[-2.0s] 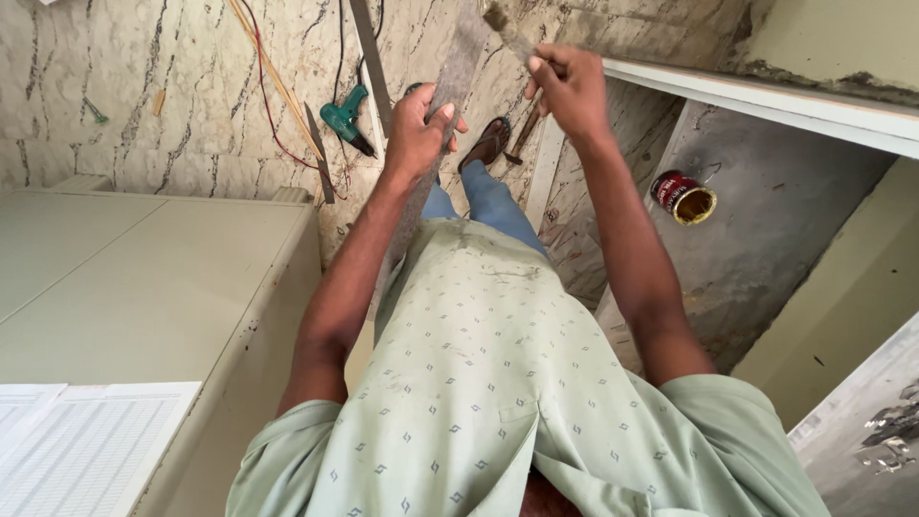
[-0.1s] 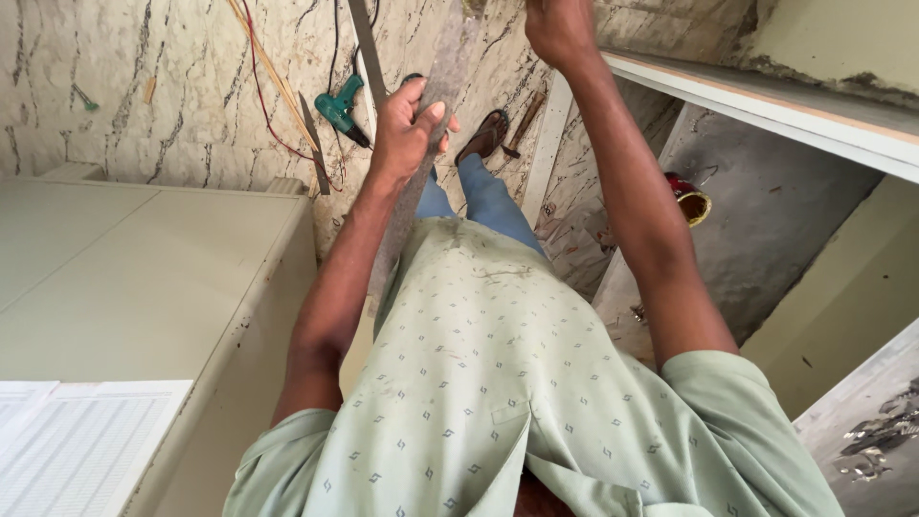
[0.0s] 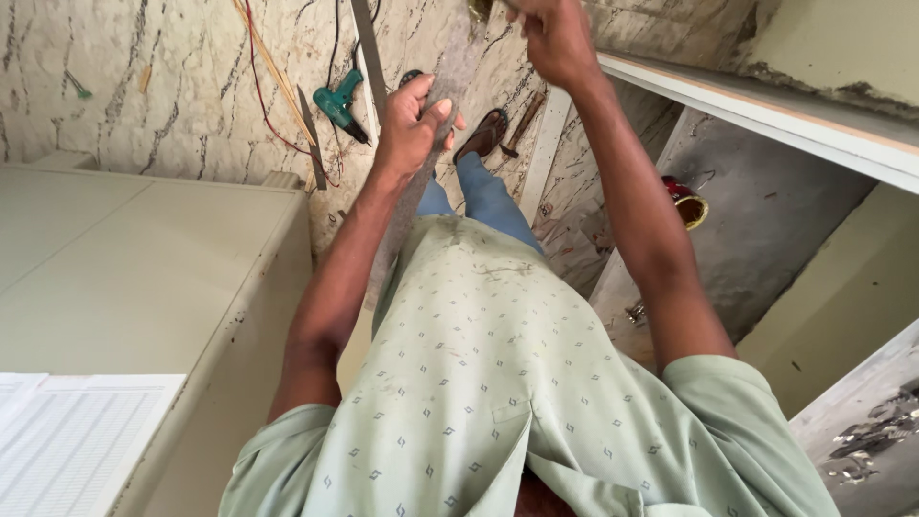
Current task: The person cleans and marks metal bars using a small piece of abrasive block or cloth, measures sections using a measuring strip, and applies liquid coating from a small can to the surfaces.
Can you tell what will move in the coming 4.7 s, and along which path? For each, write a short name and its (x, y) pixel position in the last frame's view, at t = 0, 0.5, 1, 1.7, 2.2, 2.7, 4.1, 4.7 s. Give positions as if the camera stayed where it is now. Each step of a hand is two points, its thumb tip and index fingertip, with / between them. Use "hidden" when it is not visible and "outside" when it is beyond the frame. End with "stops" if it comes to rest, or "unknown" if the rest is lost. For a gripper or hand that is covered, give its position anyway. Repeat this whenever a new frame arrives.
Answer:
long grey-brown flat strip: (449, 83) (449, 79) (451, 75) (453, 95) (455, 96) (455, 99) (451, 124) (459, 124)
small yellow-tipped spreader strip: (495, 4) (500, 4) (505, 3) (478, 36) (503, 28) hidden (486, 86) (468, 81)
left hand: (448, 100)/(455, 97) (449, 99)/(451, 99) (452, 93)/(460, 88) (448, 119)/(461, 106) (450, 115)/(463, 101) (453, 114)/(466, 101) (457, 112)/(470, 100) (461, 138)/(473, 132)
right hand: (536, 15)/(519, 18) outside (544, 6)/(523, 13) (517, 43)/(494, 42) (542, 53)/(516, 34) (541, 2)/(541, 3) (524, 106)/(496, 96) (505, 99)/(477, 87)

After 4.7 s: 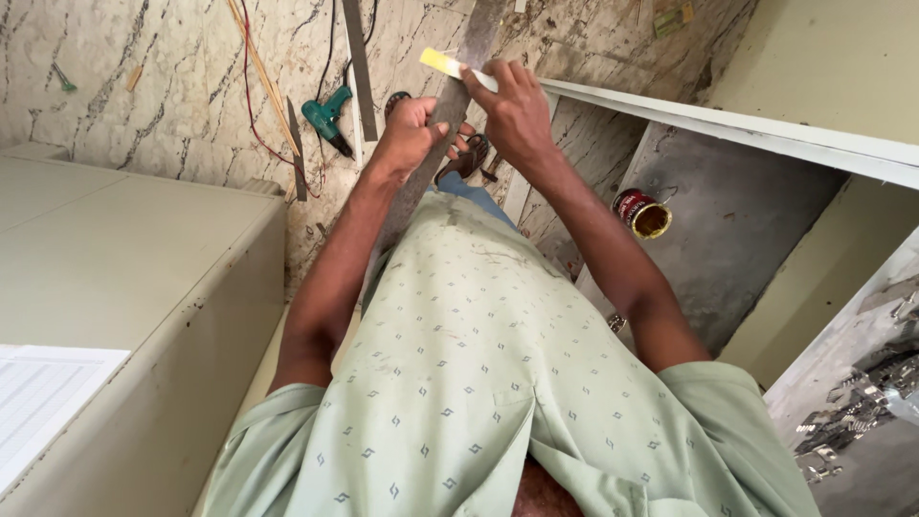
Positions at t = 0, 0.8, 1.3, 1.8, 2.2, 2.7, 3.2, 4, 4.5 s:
long grey-brown flat strip: (449, 109) (450, 96) (452, 86) (453, 83) (454, 94) (457, 103) (419, 81) (396, 55) (419, 66)
small yellow-tipped spreader strip: (459, 70) (495, 3) (555, 104) (520, 61) (494, 30) (499, 102) (576, 208) (656, 278) (638, 226)
left hand: (451, 122)/(462, 118) (445, 117)/(459, 110) (443, 112)/(457, 107) (444, 118)/(454, 116) (449, 118)/(460, 113) (453, 120)/(465, 113) (404, 121)/(410, 125) (361, 132)/(365, 140) (381, 139)/(386, 145)
right hand: (493, 89)/(468, 76) (534, 26)/(514, 25) (558, 124)/(557, 94) unknown

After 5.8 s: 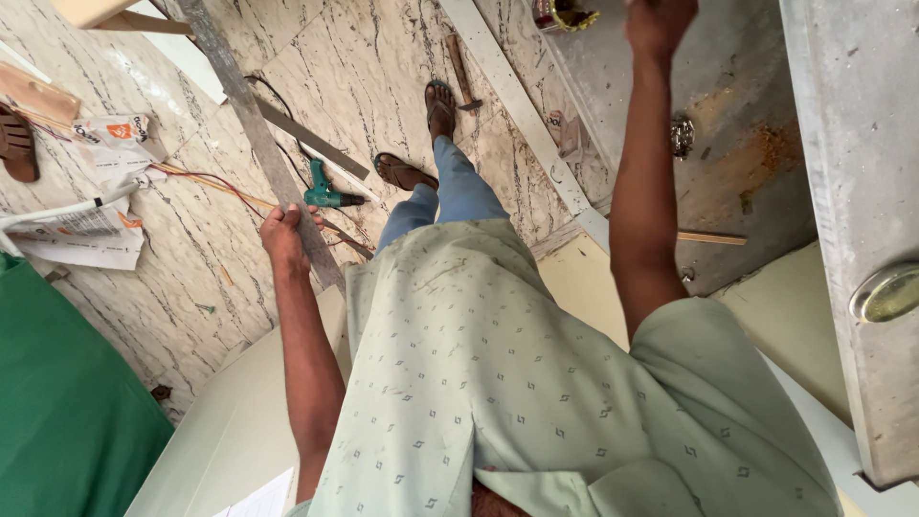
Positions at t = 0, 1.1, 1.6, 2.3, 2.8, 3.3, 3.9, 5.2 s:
long grey-brown flat strip: (258, 135) (245, 98) (245, 95) (247, 93) (249, 99) (258, 129) (252, 157) (235, 160)
small yellow-tipped spreader strip: hidden (612, 8) (621, 20) (601, 16) (600, 19) (562, 22) (265, 50) (240, 69)
left hand: (293, 206)/(303, 204) (286, 194)/(298, 193) (286, 189)/(299, 190) (290, 189)/(301, 190) (289, 191)/(300, 192) (292, 188)/(301, 188) (271, 181)/(272, 168) (242, 181)/(241, 164)

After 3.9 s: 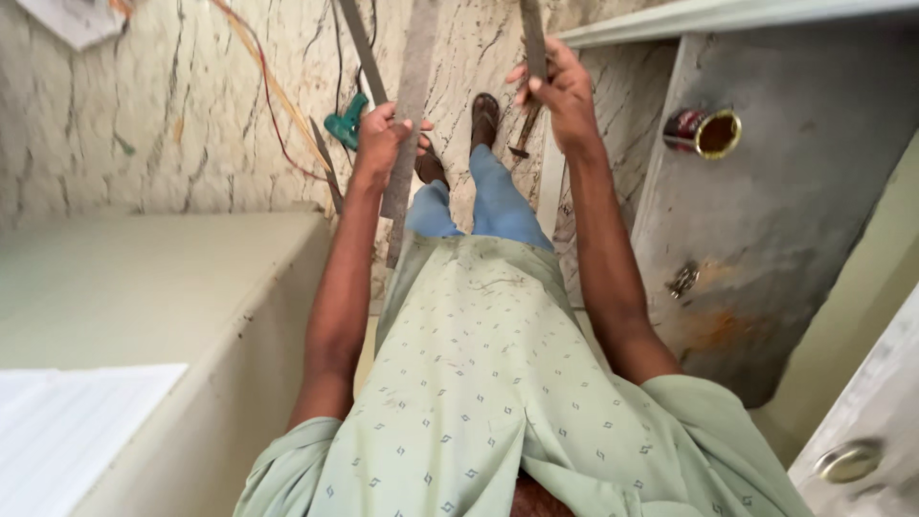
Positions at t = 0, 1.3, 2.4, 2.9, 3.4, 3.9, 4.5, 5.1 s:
small yellow-tipped spreader strip: (534, 40) (464, 18) (446, 98) (471, 3) (446, 21) (429, 53) (449, 15) (443, 26)
left hand: (410, 121)/(418, 111) (404, 107)/(401, 88) (405, 113)/(408, 95) stops
right hand: (532, 76)/(528, 46) (495, 34)/(457, 12) (464, 100)/(458, 100) (475, 28)/(459, 9) (476, 30)/(450, 19) (470, 57)/(443, 59) (485, 20)/(454, 16) (496, 12)/(488, 19)

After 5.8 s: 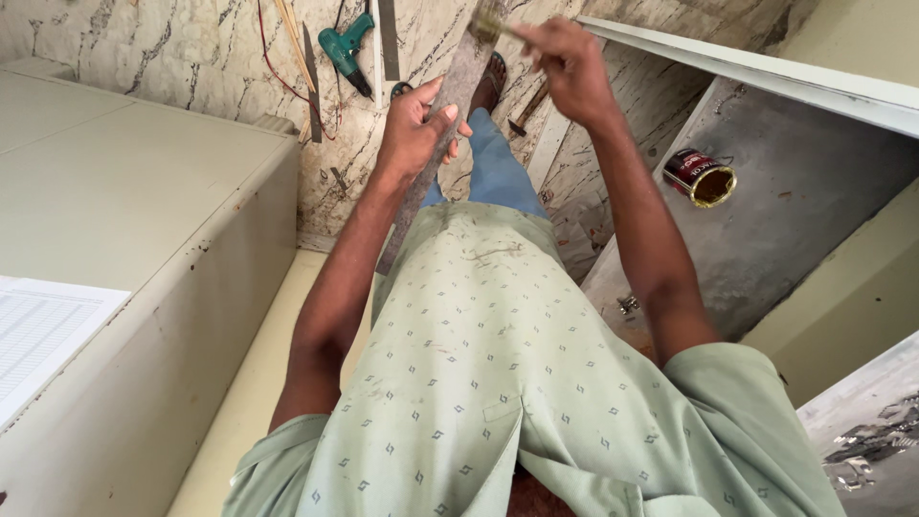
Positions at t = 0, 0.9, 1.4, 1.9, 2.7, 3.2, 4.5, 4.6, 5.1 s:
long grey-brown flat strip: (462, 78) (459, 89) (457, 91) (453, 108) (461, 115) stops
small yellow-tipped spreader strip: (505, 30) (494, 73) (480, 33) (480, 84) (492, 74) (496, 52) (543, 97) (524, 84) (509, 45)
left hand: (454, 106)/(447, 72) (458, 105)/(458, 72) (455, 115)/(466, 101) (455, 129)/(466, 106) (447, 158)/(461, 151) stops
right hand: (543, 42)/(514, 28) (532, 91)/(500, 78) (530, 53)/(497, 43) (522, 105)/(492, 85) (531, 85)/(500, 78) (531, 79)/(502, 64) (551, 121)/(539, 93) (544, 108)/(537, 78) (548, 78)/(522, 54)

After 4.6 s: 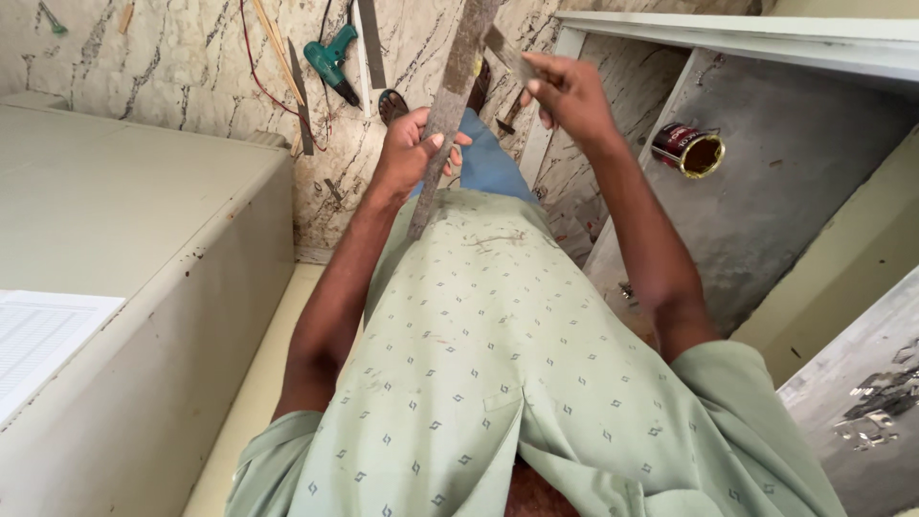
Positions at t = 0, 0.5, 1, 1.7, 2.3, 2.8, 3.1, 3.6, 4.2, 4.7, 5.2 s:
long grey-brown flat strip: (455, 89) (453, 94) (452, 96) (452, 96) (458, 99) (460, 104) (473, 106) (476, 118) (480, 125) (503, 98) (522, 110)
small yellow-tipped spreader strip: (513, 60) (495, 20) (468, 112) (490, 77) (469, 64) (470, 97) (478, 119) (480, 140) (522, 164) (569, 132) (558, 191)
left hand: (442, 133)/(454, 125) (442, 133)/(454, 128) (443, 134)/(456, 123) (445, 132)/(457, 119) (457, 142)/(466, 121) (460, 141)/(470, 126) (452, 145)/(479, 134) (467, 178)/(475, 173) (470, 182)/(479, 171) (483, 184)/(488, 183) (496, 199)/(491, 206)
right hand: (534, 82)/(525, 54) (535, 51)/(509, 29) (514, 121)/(481, 106) (512, 100)/(482, 84) (497, 91)/(468, 69) (512, 118)/(479, 97) (518, 142)/(485, 119) (513, 163)/(483, 143) (547, 172)/(517, 160) (569, 150)/(577, 122) (528, 207)/(525, 205)

